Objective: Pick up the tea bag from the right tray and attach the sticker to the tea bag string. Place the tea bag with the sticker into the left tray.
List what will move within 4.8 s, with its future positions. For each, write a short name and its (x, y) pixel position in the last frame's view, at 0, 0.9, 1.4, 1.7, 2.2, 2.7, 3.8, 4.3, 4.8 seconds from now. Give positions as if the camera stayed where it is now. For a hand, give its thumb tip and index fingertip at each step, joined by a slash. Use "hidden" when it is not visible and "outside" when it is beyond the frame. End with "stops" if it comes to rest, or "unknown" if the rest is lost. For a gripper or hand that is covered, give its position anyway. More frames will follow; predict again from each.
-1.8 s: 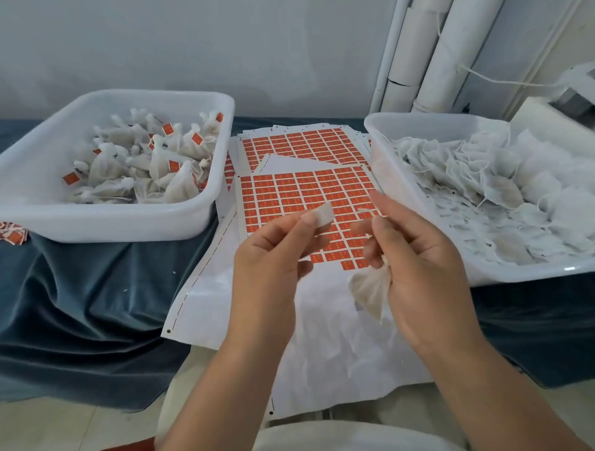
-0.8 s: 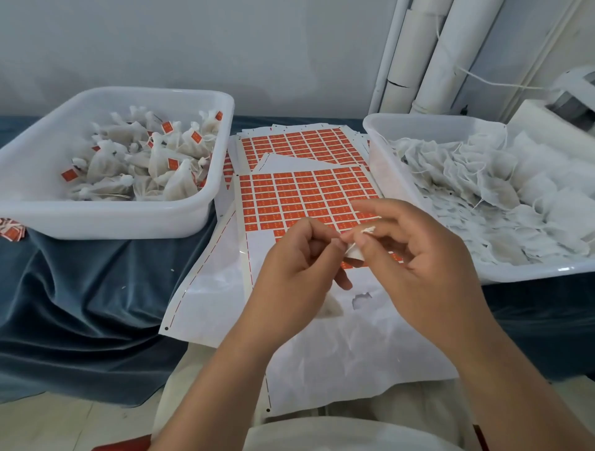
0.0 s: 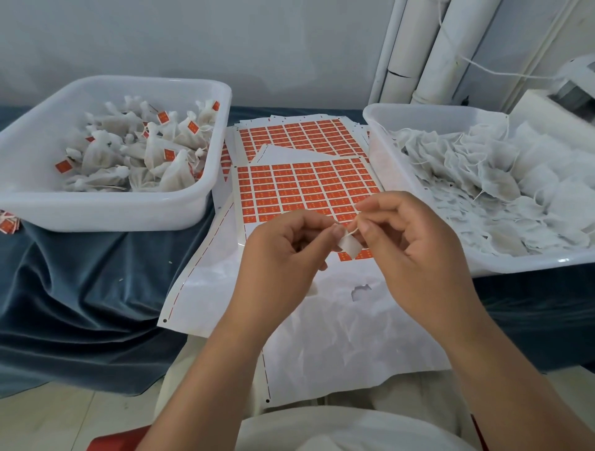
white tea bag with string: (311, 289) (310, 299) (308, 313) (306, 308) (307, 310) (312, 306) (321, 294) (236, 212) hidden
left hand: (336, 227)/(339, 228) (338, 227)/(330, 227) (347, 243)/(357, 251) (339, 229)/(351, 242) (347, 242)/(353, 249) (351, 250)/(355, 253) (332, 228)/(349, 234) (256, 131)/(247, 140) (136, 136)/(154, 136)
right hand: (362, 221)/(359, 205) (362, 221)/(352, 197) (358, 224)/(350, 200) (359, 223)/(354, 199) (359, 224)/(353, 198) (358, 220)/(353, 198) (353, 230)/(342, 253) (378, 207)/(335, 245) (406, 193)/(397, 178)

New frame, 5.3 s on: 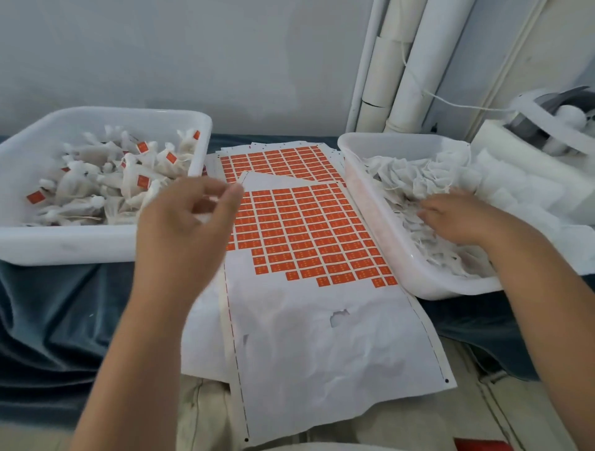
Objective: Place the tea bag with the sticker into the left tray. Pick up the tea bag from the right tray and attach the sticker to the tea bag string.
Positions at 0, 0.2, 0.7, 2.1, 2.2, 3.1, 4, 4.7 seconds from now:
white tea bag with string: hidden (426, 189) (325, 258) (289, 295) (290, 303) (301, 278) (323, 300) (301, 305)
left hand: (237, 180)/(238, 189) (266, 234)/(265, 239) (341, 260)/(336, 235) (306, 257)/(315, 278) (300, 250)/(309, 287) (309, 257)/(329, 257) (338, 293)/(344, 317) (314, 275)/(327, 309)
right hand: (419, 209)/(419, 212) (434, 182)/(425, 185) (347, 244)/(345, 205) (353, 265)/(378, 274) (369, 249)/(385, 261) (310, 269)/(303, 279) (322, 273)/(324, 274) (327, 282)/(317, 286)

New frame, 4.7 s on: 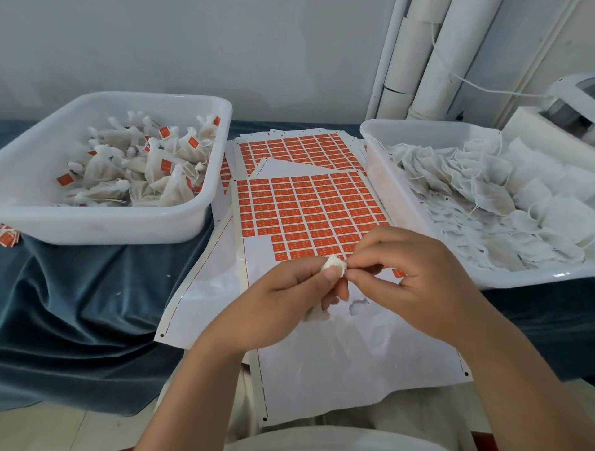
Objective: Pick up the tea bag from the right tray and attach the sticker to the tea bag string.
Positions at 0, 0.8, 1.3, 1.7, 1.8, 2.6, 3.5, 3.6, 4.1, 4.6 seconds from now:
white tea bag with string: (324, 290) (318, 303) (319, 305) (315, 302) (315, 301) (326, 270) (321, 276) (332, 284) (390, 309) hidden
left hand: (339, 260)/(352, 295) (335, 262)/(341, 294) (338, 261)/(342, 294) (334, 255)/(338, 293) (333, 254)/(339, 291) (352, 248)/(362, 250) (320, 238)/(339, 257) (331, 243)/(347, 264) (301, 232)/(278, 214) (308, 272)/(312, 255)
right hand: (350, 269)/(341, 272) (352, 266)/(330, 277) (345, 268)/(346, 274) (347, 261)/(347, 266) (349, 263)/(349, 270) (350, 260)/(345, 266) (362, 241)/(365, 240) (375, 237)/(375, 236) (372, 236)/(366, 257) (323, 259)/(326, 255)

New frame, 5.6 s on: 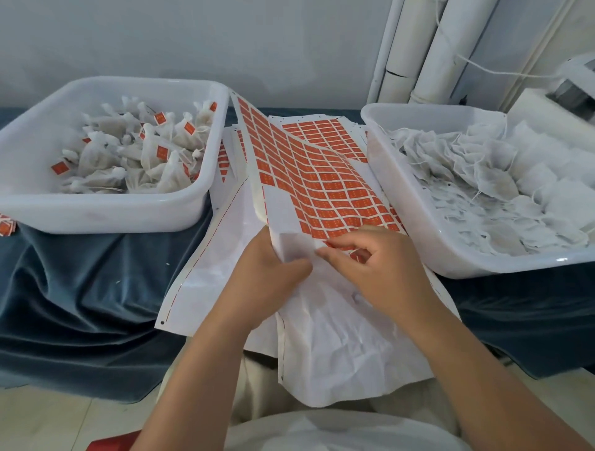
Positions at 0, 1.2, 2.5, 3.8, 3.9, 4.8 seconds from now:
white tea bag with string: hidden (352, 287) (294, 308) (285, 307) (285, 308) (294, 303)
sheet of orange stickers: (333, 256) (314, 263) stops
small orange sticker: (331, 244) (328, 210) (334, 254) (340, 261) (339, 262) (329, 243)
left hand: (301, 267)/(313, 225) (314, 218)/(325, 225) (316, 236)/(320, 249) (334, 247)/(344, 258) (333, 250)/(340, 259) (319, 231)/(329, 241)
right hand: (320, 250)/(324, 243) (366, 203)/(346, 199) (339, 233)/(332, 207) (342, 225)/(332, 210) (344, 222)/(333, 208) (334, 240)/(333, 254)

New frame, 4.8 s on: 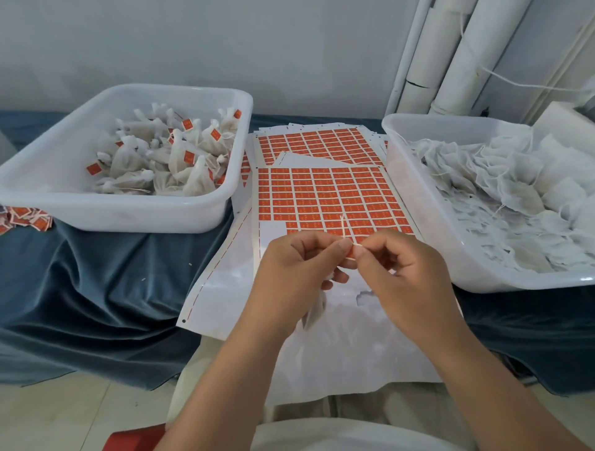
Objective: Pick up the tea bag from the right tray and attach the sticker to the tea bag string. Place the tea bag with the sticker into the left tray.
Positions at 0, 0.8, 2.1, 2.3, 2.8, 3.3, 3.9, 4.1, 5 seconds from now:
small orange sticker: (351, 250) (198, 103) hidden hidden hidden hidden hidden hidden hidden
white tea bag with string: hidden hidden hidden hidden (516, 212) (537, 212) (485, 204) (369, 249) (338, 267)
left hand: (341, 239)/(351, 248) (189, 92)/(198, 110) (338, 215)/(340, 229) (340, 220)/(342, 234) (352, 230)/(355, 243) (361, 239)/(361, 251) (383, 252)/(377, 239) (393, 255)/(377, 225) (346, 236)/(352, 222)
right hand: (356, 248)/(355, 262) (375, 234)/(347, 264) (489, 210)/(497, 221) (491, 208)/(489, 227) (532, 185)/(543, 160) (566, 174)/(564, 174) (528, 171)/(512, 171) (395, 229)/(383, 223) (383, 255)/(375, 267)

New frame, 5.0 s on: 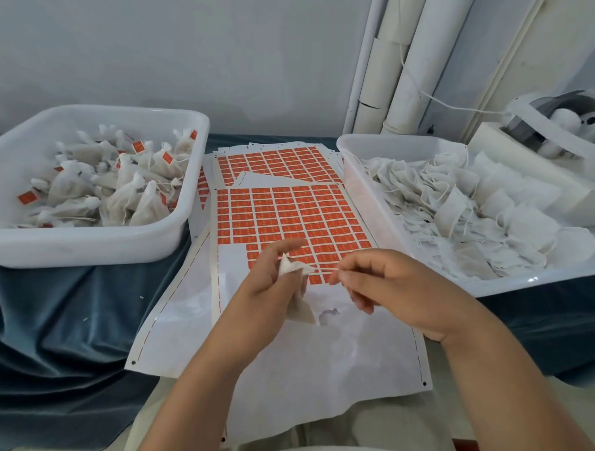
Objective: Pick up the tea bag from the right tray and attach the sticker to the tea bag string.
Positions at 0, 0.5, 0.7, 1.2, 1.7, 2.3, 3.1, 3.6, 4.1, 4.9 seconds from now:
white tea bag with string: (297, 290) (305, 309) (315, 312) (317, 303) (315, 293) (315, 293) (313, 297) (317, 302) (321, 307) (293, 319)
left hand: (303, 258)/(308, 244) (305, 257)/(320, 289) (317, 265)/(336, 289) (320, 274)/(332, 300) (324, 272)/(337, 292) (320, 266)/(343, 267) (320, 274)/(328, 297) (347, 309)/(327, 342) (331, 283)/(344, 300) (311, 269)/(320, 308)
right hand: (340, 275)/(333, 288) (358, 244)/(373, 256) (365, 222)/(365, 236) (370, 222)/(366, 232) (376, 219)/(358, 232) (322, 278)/(312, 283) (331, 273)/(327, 276) (329, 291)/(325, 295) (329, 270)/(323, 279) (326, 269)/(319, 271)

